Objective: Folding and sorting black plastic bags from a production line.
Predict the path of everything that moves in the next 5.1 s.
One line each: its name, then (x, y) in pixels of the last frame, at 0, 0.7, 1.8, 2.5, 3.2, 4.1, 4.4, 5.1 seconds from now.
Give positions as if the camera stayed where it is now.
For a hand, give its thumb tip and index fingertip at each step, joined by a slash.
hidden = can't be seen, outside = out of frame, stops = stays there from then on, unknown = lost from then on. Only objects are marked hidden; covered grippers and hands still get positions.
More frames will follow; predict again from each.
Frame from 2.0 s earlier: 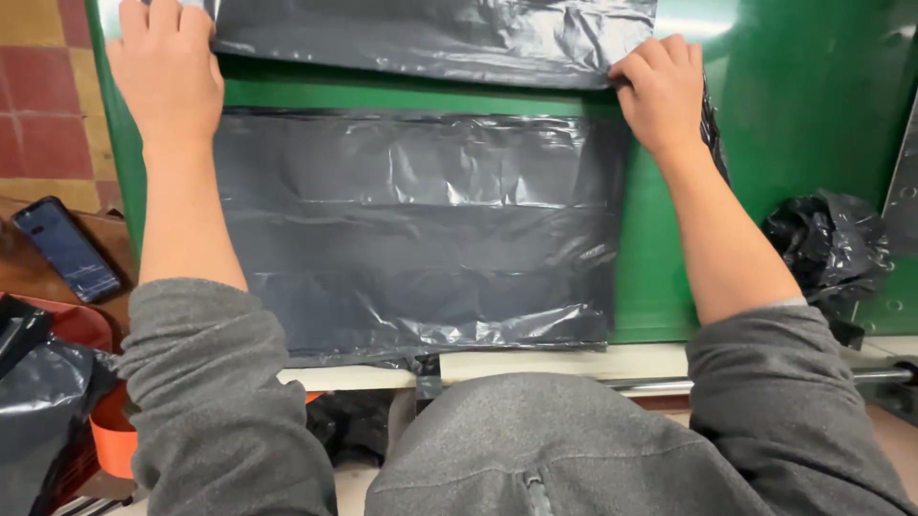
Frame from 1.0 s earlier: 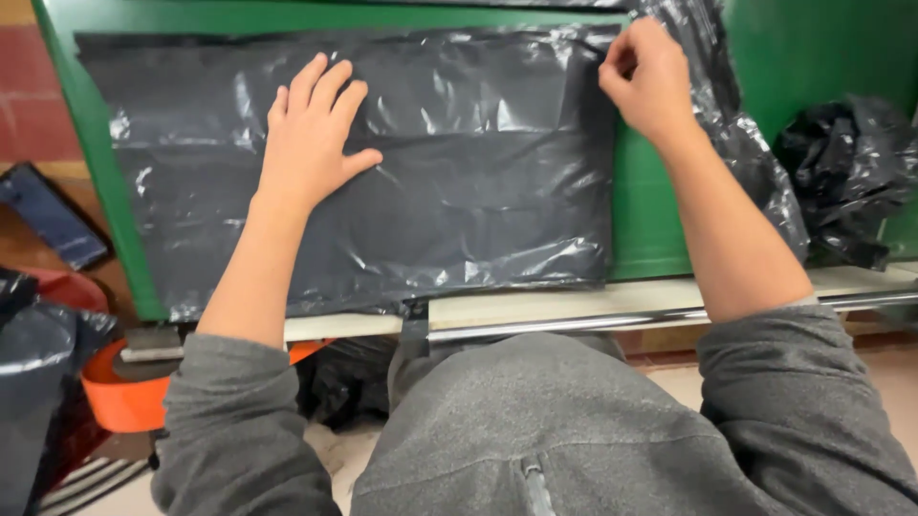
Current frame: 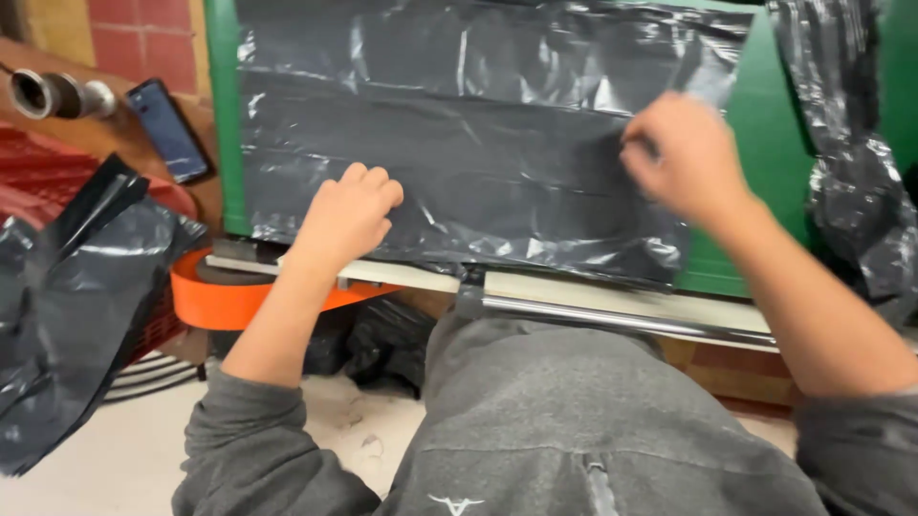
flat black plastic bag: (473, 129) (477, 123) (448, 109) (436, 119) (458, 119) (512, 104) (492, 20) outside
left hand: (383, 220)/(391, 202) (345, 195)/(350, 188) (328, 174)/(311, 160) (587, 261)/(586, 230) (593, 166)/(586, 158) (299, 146)/(310, 128) unknown
right hand: (630, 156)/(636, 145) (565, 250)/(559, 202) (687, 191)/(691, 189) (670, 232)/(671, 214) (671, 244)/(688, 196) (759, 6)/outside unknown

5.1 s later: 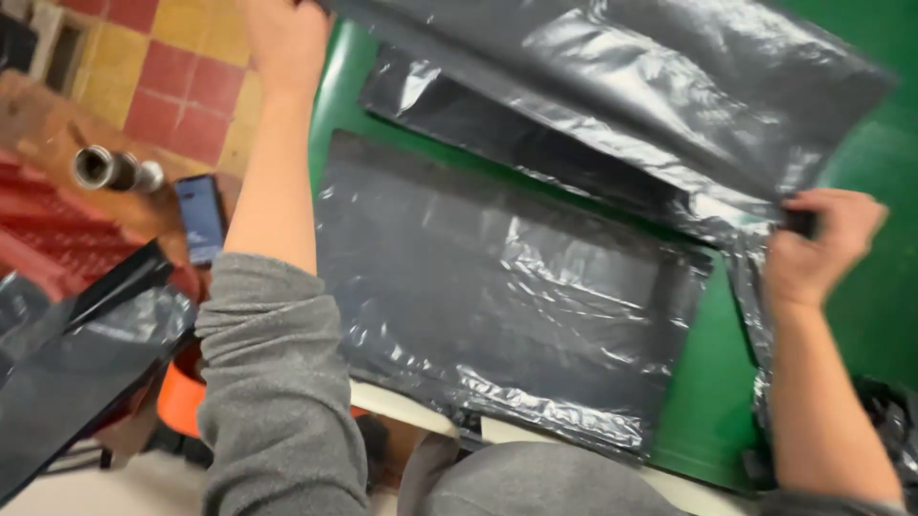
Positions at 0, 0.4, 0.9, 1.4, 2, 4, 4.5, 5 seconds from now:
flat black plastic bag: (602, 79) (557, 78) (602, 107) (634, 108) (634, 108) (634, 108) hidden hidden
flat black plastic bag: (502, 294) (502, 294) (502, 294) (502, 294) (527, 250) (664, 102) (646, 75) (736, 234)
right hand: (799, 230)/(795, 221) (713, 238)/(708, 223) (717, 252)/(719, 241) (569, 293)/(562, 272) (572, 273)/(581, 240) (862, 132)/(875, 130) (891, 103)/(915, 88) (806, 170)/(836, 158)

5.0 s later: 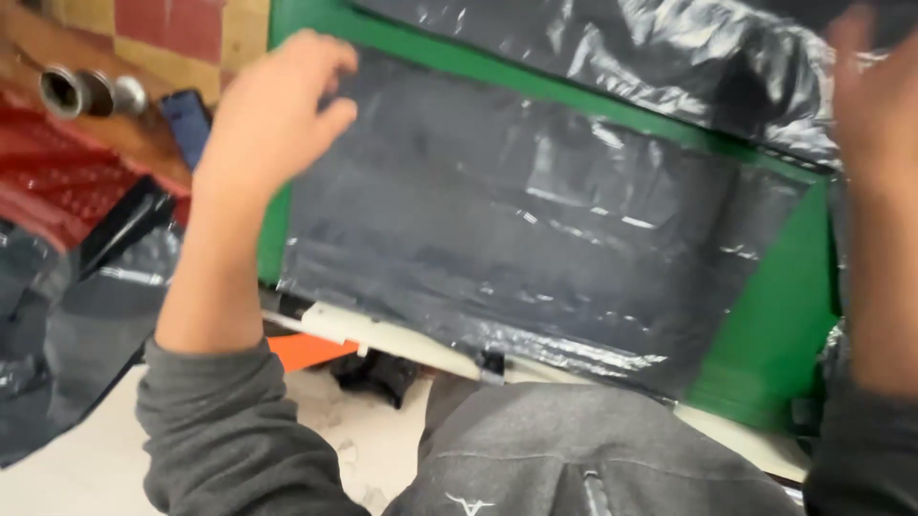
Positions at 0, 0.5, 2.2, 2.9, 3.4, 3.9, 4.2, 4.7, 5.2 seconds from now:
flat black plastic bag: (524, 222) (541, 184) (460, 177) (660, 249) (903, 336) stops
flat black plastic bag: hidden hidden hidden (548, 191) (548, 191) (482, 173) (566, 91) outside outside
left hand: (351, 111)/(347, 70) (362, 231)/(365, 215) (362, 78)/(387, 41) (370, 63)/(337, 26) (391, 147)/(398, 136) (277, 27)/(259, 14) outside outside (311, 13)/(300, 2)
right hand: (852, 58)/(890, 39) (548, 291)/(547, 243) (545, 214)/(552, 190) unknown

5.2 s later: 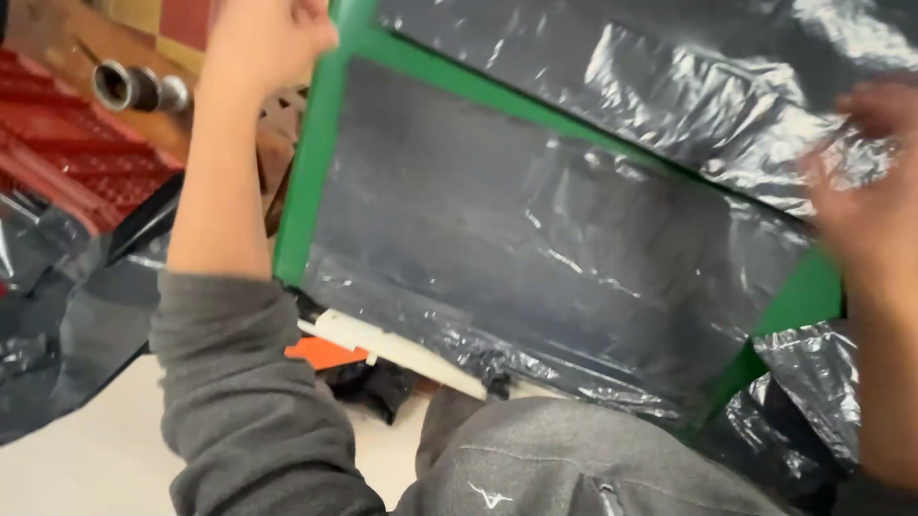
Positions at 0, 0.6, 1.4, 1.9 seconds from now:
flat black plastic bag: (545, 244) (545, 244) (559, 219) (620, 250)
left hand: (327, 62)/(316, 51) (356, 197)/(330, 181) (376, 175)/(364, 177) (479, 248)/(463, 229)
right hand: (767, 185)/(803, 162) (622, 239)/(642, 187) (585, 234)/(594, 221) (494, 227)/(500, 235)

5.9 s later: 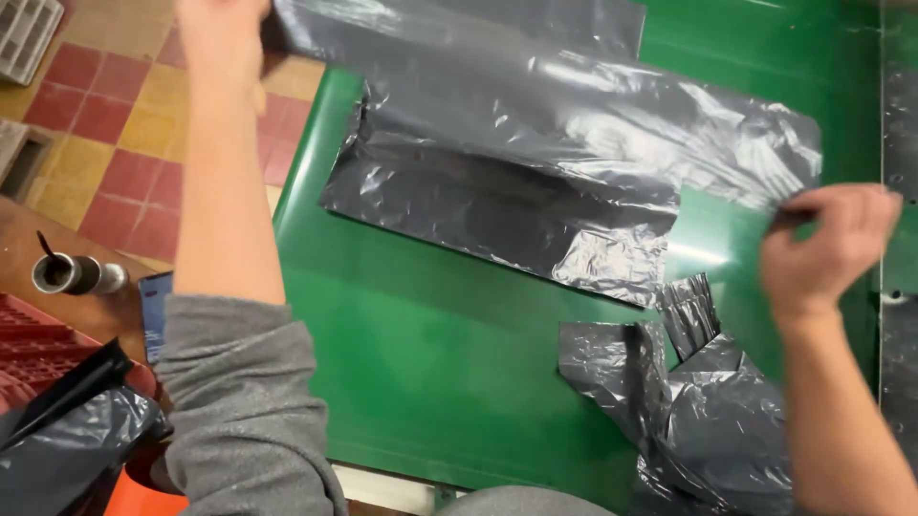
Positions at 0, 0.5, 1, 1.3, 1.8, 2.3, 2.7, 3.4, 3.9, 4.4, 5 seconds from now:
flat black plastic bag: (545, 93) (523, 156) (512, 154) (486, 219) (486, 219) (486, 219) (486, 219) (486, 219) (486, 219) hidden hidden
bunch of black plastic bags: (72, 437) (72, 437) (72, 437) (72, 437) outside outside (44, 380) (467, 177) (507, 143) (504, 155) (492, 169)
right hand: (802, 222)/(798, 217) (670, 272)/(666, 263) (645, 253)/(648, 232) (518, 226)/(522, 218) (153, 473)/(105, 459) (72, 414)/(14, 362) (200, 263)/(161, 252) (711, 190)/(713, 176) (702, 222)/(709, 235) (600, 293)/(594, 284) (597, 312)/(590, 299)

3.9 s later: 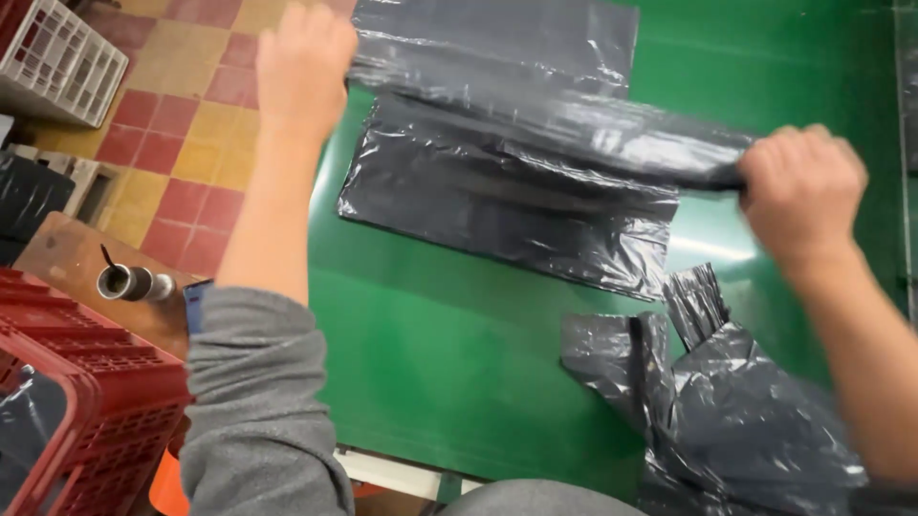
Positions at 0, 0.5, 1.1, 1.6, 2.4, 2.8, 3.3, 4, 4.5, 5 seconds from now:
bunch of black plastic bags: (545, 122) (538, 143) (527, 160) (527, 166) (491, 287) (569, 286) (559, 294) (550, 275) (565, 284) (551, 287)
left hand: (332, 63)/(342, 50) (356, 184)/(361, 177) (362, 159)/(328, 149) (388, 176)/(359, 175) (437, 440)/(411, 449) (479, 257)/(493, 289) (470, 297)/(462, 290) (478, 246)/(461, 242) (487, 310)/(478, 274) (526, 309)/(515, 253)
right hand: (751, 167)/(760, 177) (651, 266)/(644, 257) (651, 285)/(642, 272) (644, 282)/(642, 262) (515, 401)/(483, 365) (617, 338)/(588, 340) (613, 379)/(604, 379) (624, 355)/(642, 340) (614, 360)/(640, 330) (561, 327)/(596, 280)

